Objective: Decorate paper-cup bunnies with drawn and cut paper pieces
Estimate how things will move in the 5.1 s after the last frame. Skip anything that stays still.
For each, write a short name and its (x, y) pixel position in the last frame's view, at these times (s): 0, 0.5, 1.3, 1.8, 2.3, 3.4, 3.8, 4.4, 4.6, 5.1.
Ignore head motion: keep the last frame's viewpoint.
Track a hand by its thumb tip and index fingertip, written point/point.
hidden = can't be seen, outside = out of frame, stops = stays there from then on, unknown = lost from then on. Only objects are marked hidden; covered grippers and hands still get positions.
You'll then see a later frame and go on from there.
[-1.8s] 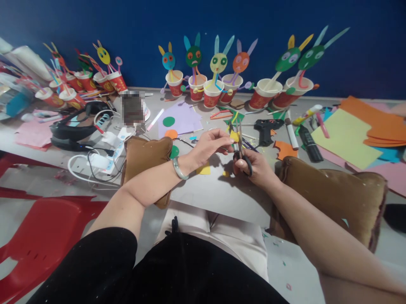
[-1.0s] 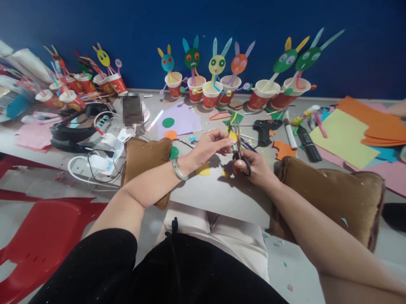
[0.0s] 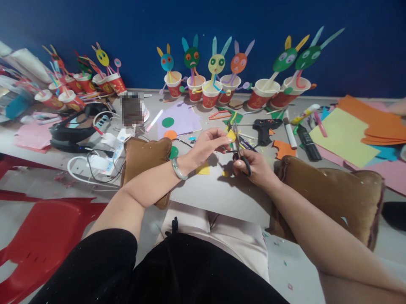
right hand: (229, 160)/(238, 165) (231, 161)/(239, 166) (225, 163)/(238, 165) (225, 163)/(240, 166) (224, 168)/(236, 165) (226, 165)/(237, 164) stops

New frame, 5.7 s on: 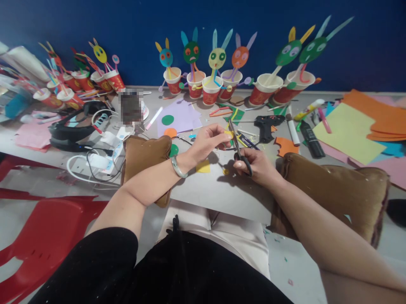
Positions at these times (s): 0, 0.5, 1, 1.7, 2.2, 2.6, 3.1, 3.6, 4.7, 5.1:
black-handled scissors: (237, 149) (238, 147) (237, 147) (237, 148) (237, 148) (237, 147) (263, 155) (263, 146) (247, 148) (240, 148)
small yellow paper piece: (229, 133) (229, 132) (228, 131) (228, 131) (229, 131) (229, 132) (225, 128) (237, 150) (235, 136) (234, 134)
left hand: (238, 133)/(220, 136) (243, 135)/(224, 139) (242, 133)/(222, 137) (241, 132)/(221, 136) (242, 133)/(222, 138) (243, 134)/(223, 138) (234, 128)/(219, 131) (246, 155)/(232, 150) (248, 136)/(227, 140) (246, 133)/(226, 139)
right hand: (226, 163)/(242, 164) (226, 163)/(241, 164) (226, 163)/(242, 164) (226, 162)/(243, 164) (225, 164)/(241, 164) (226, 163)/(242, 164) (263, 175)/(248, 167) (232, 157)/(249, 149) (233, 158)/(242, 157) (227, 163)/(240, 162)

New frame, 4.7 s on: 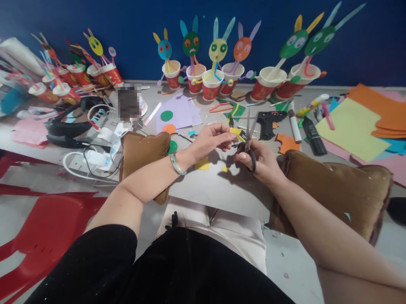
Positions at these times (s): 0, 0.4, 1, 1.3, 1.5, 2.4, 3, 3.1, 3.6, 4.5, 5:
black-handled scissors: (247, 144) (240, 145) stops
right hand: (232, 155)/(242, 153) (227, 161)/(240, 159) stops

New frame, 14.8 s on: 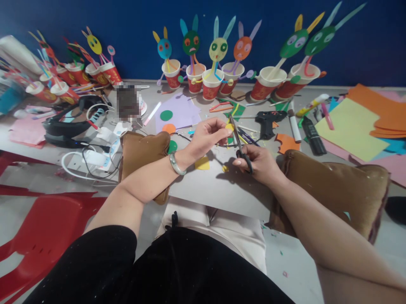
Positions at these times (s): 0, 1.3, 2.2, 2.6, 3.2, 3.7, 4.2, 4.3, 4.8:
left hand: (240, 126)/(221, 133) (244, 131)/(223, 133) (240, 129)/(221, 132) (243, 128)/(224, 133) (245, 130)/(225, 136) (244, 132)/(224, 135) (246, 130)/(223, 135) (246, 130)/(222, 134) (242, 129)/(220, 133)

